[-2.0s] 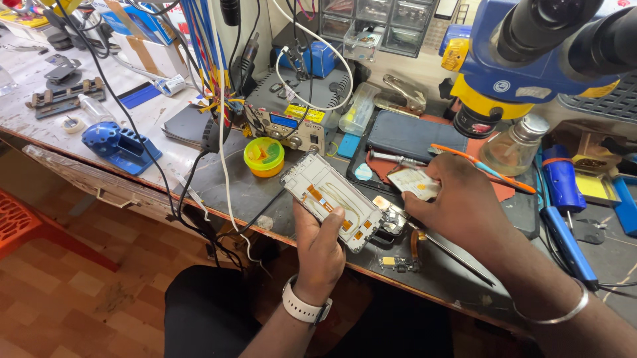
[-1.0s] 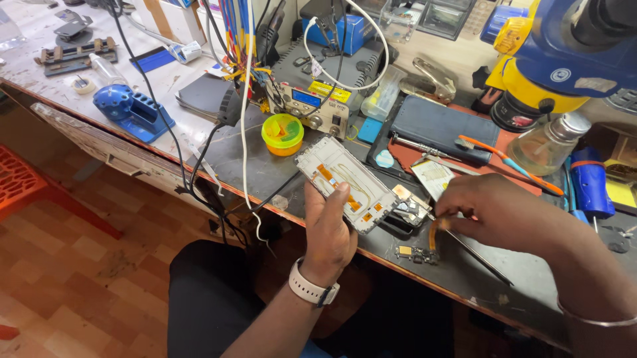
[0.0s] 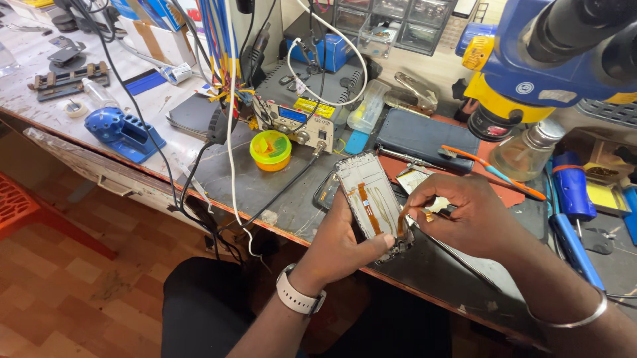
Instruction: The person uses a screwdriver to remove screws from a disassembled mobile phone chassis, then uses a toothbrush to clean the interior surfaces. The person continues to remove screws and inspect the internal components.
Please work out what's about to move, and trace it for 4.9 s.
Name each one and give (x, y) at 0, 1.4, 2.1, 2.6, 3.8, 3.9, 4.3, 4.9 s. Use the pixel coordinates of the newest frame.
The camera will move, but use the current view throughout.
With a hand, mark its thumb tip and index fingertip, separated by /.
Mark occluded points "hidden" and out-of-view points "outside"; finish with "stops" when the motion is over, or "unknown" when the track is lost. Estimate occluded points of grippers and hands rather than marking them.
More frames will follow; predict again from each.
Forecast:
silver phone chassis: (374, 204) (358, 185) (307, 174) (314, 175) (317, 173) (320, 173) (322, 172) (340, 171)
small circuit board with orange flex cable: (399, 239) (398, 212) (348, 179) (358, 183) (360, 184) (362, 184) (365, 183) (379, 179)
small black speaker module: hidden hidden hidden (386, 216) (377, 233) (390, 226) (390, 189) (382, 194)
left hand: (389, 237)/(373, 176) (389, 231)/(362, 177) (343, 200)/(328, 180) (351, 203)/(337, 186) (352, 199)/(341, 184) (355, 199)/(344, 186) (359, 198)/(345, 183) (370, 207)/(369, 191)
right hand: (415, 216)/(414, 209) (409, 211)/(399, 204) (395, 230)/(398, 203) (398, 227)/(393, 207) (387, 237)/(388, 200) (378, 247)/(377, 209) (401, 200)/(413, 189) (388, 223)/(385, 194)

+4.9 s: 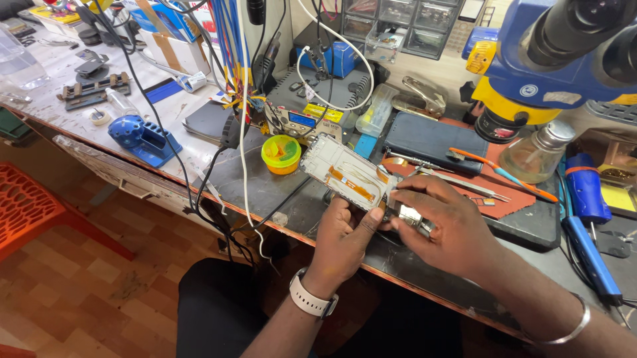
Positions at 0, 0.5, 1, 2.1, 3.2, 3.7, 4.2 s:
silver phone chassis: (348, 174) (352, 174) (365, 179) (324, 176) (345, 176) (345, 176) (334, 171)
small circuit board with orange flex cable: (387, 182) (391, 183) (406, 210) (364, 177) (387, 186) (386, 185) (369, 174)
silver precision screwdriver: (412, 161) (412, 161) (412, 161) (412, 161) (407, 159) (404, 170) (449, 175)
small black speaker module: (389, 197) (391, 200) (395, 216) (365, 199) (379, 208) (380, 208) (371, 200)
left hand: (378, 209)/(377, 194) (379, 211)/(378, 198) (383, 221)/(375, 195) (358, 207)/(340, 181) (371, 212)/(358, 182) (371, 212)/(360, 183) (362, 204)/(349, 178)
right hand: (396, 225)/(393, 197) (392, 222)/(398, 194) (410, 198)/(402, 196) (448, 172)/(448, 163) (422, 172)/(423, 158) (424, 174)/(420, 166) (444, 172)/(443, 160)

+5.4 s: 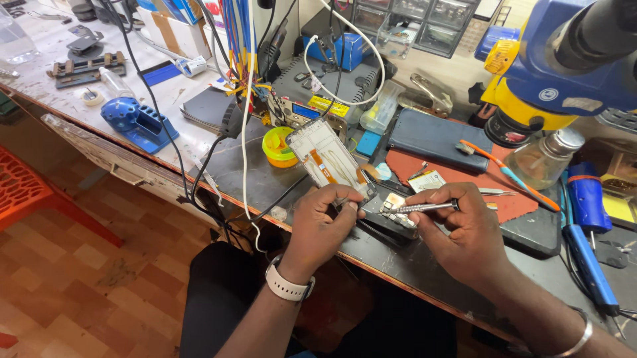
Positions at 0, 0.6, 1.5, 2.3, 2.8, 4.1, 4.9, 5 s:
silver phone chassis: (329, 162) (344, 167) (342, 166) (346, 169) (346, 170) (347, 170) (340, 165) (310, 162)
small circuit board with orange flex cable: (367, 177) (377, 185) (380, 184) (383, 190) (387, 192) (384, 191) (382, 186) (347, 181)
silver precision screwdriver: (422, 208) (434, 205) (432, 208) (428, 211) (428, 214) (417, 221) (431, 211) (450, 196)
left hand: (352, 204)/(359, 199) (371, 219)/(369, 186) (373, 220)/(369, 195) (374, 220)/(370, 212) (374, 221)/(367, 200) (365, 220)/(373, 189) (353, 213)/(363, 188) (339, 202)/(344, 182)
right hand: (418, 218)/(434, 199) (429, 216)/(450, 198) (428, 220)/(449, 201) (425, 223)/(444, 203) (422, 224)/(442, 209) (405, 228)/(416, 211) (421, 220)/(428, 200) (441, 203)/(455, 181)

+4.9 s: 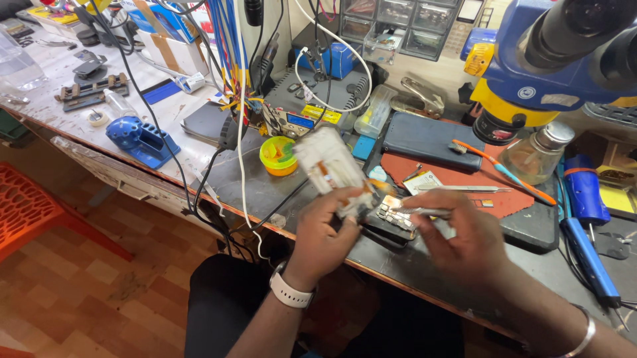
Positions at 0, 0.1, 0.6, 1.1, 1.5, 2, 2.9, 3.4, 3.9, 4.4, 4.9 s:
silver phone chassis: (334, 171) (305, 170) (303, 171) (326, 172) (337, 173) (336, 174) (339, 175) (343, 176) stops
small circuit board with orange flex cable: (376, 189) (342, 186) (339, 177) (364, 183) (377, 191) (377, 190) (381, 190) (382, 191) (379, 187) stops
silver precision screwdriver: (423, 211) (440, 196) (387, 212) (423, 209) (421, 211) (420, 213) (420, 216) (415, 222) (409, 226) (407, 229) (413, 230)
small black speaker module: hidden hidden (339, 200) hidden hidden hidden (360, 217) (365, 217) stops
left hand: (350, 217)/(358, 191) (336, 207)/(339, 187) (335, 206)/(332, 187) (354, 212)/(360, 202) (371, 221)/(369, 210) (370, 221)/(369, 212) (372, 229)/(370, 195) (372, 232)/(372, 194) (371, 230)/(368, 187) stops
right hand: (416, 220)/(421, 201) (434, 203)/(446, 180) (392, 222)/(387, 206) (424, 219)/(428, 201) (423, 221)/(427, 204) (421, 222)/(426, 204) (421, 225)/(429, 207) (415, 231)/(421, 213) (401, 236)/(410, 214) (398, 235)/(408, 219) (408, 235)/(413, 220)

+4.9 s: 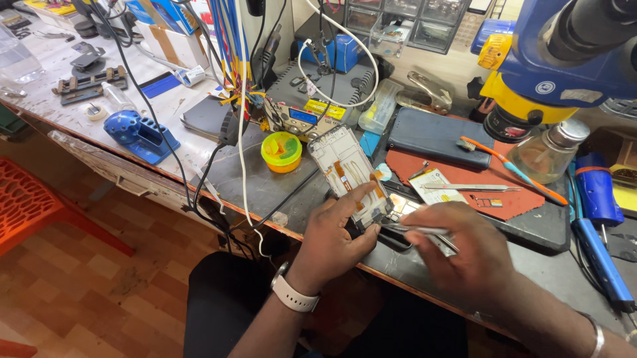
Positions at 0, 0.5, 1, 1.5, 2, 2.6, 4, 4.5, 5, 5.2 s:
silver phone chassis: (349, 176) (394, 212) (393, 226) (348, 197) (370, 217) (389, 237) (385, 254) (382, 261) (382, 258) (372, 244)
small circuit board with orange flex cable: (379, 185) (409, 242) (407, 250) (367, 219) (384, 244) (389, 267) (400, 291) (399, 305) (398, 303) (392, 278)
phone motherboard with metal shields: (403, 208) (403, 210) (402, 212) (402, 213) (437, 183) (402, 206) (392, 217) (390, 227) (390, 222) (375, 203)
silver precision screwdriver: (420, 230) (441, 202) (437, 205) (427, 215) (488, 204) (450, 214) (443, 210) (442, 213) (436, 213) (466, 216)
small black speaker module: (372, 219) (389, 260) (387, 273) (359, 244) (365, 265) (369, 286) (374, 299) (369, 304) (371, 302) (370, 292)
left hand: (375, 231)/(371, 182) (376, 273)/(408, 219) (382, 260)/(403, 225) (346, 216)/(354, 190) (361, 237)/(380, 220) (368, 262)/(391, 254) (375, 216)/(379, 221) (372, 215)/(378, 221) (377, 219)/(383, 208) (360, 202)/(368, 195)
right hand: (414, 235)/(420, 219) (420, 213)/(426, 199) (414, 213)/(413, 213) (404, 235)/(418, 204) (463, 185)/(468, 183) (420, 206)/(424, 197) (412, 224)/(408, 219) (413, 223)/(405, 226) (406, 225)/(402, 221) (426, 231)/(450, 230)

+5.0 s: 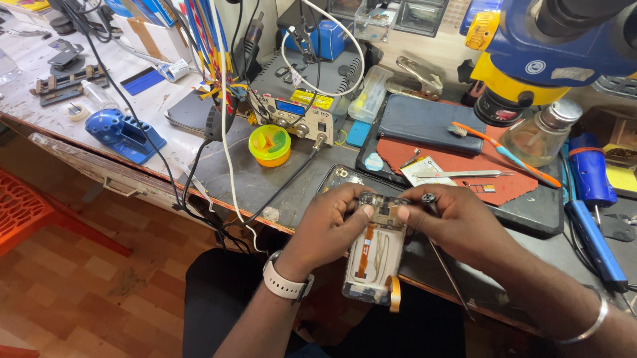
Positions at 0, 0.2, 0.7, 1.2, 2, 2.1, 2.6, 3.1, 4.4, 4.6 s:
silver phone chassis: (376, 249) (365, 235) (367, 224) (368, 225) (376, 230) (378, 231) (381, 233) (381, 240) (376, 231) (377, 232)
small circuit board with orange flex cable: (393, 292) (387, 268) (396, 255) (397, 256) (401, 250) (403, 251) (405, 252) (402, 260) (392, 252) (394, 252)
phone motherboard with metal shields: (383, 212) (367, 194) (358, 185) (359, 186) (369, 192) (371, 192) (373, 195) (377, 199) (378, 193) (379, 193)
silver precision screwdriver: (429, 201) (459, 202) (457, 240) (446, 228) (427, 208) (430, 207) (427, 198) stops
long metal tweezers: (450, 276) (450, 276) (462, 259) (466, 153) (484, 198) (484, 198) hidden hidden hidden hidden
small black speaker module: (366, 293) (365, 283) (377, 270) (376, 271) (387, 276) (389, 279) (392, 280) (386, 289) (373, 278) (375, 277)
left hand: (370, 209)/(375, 198) (352, 193)/(360, 186) (342, 189)/(348, 178) (344, 190)/(348, 178) (353, 196)/(357, 184) (355, 199)/(360, 185) (359, 203)/(361, 188) (363, 205)/(363, 189) (368, 208)/(369, 177) (367, 210)/(370, 180)
right hand: (399, 214)/(395, 211) (420, 219)/(443, 217) (463, 258)/(473, 250) (476, 176)/(486, 160) (396, 221)/(399, 191) (396, 218)/(398, 193) (400, 206)/(390, 208) (396, 214)/(393, 216) (395, 211)/(393, 209) (397, 209)/(392, 207)

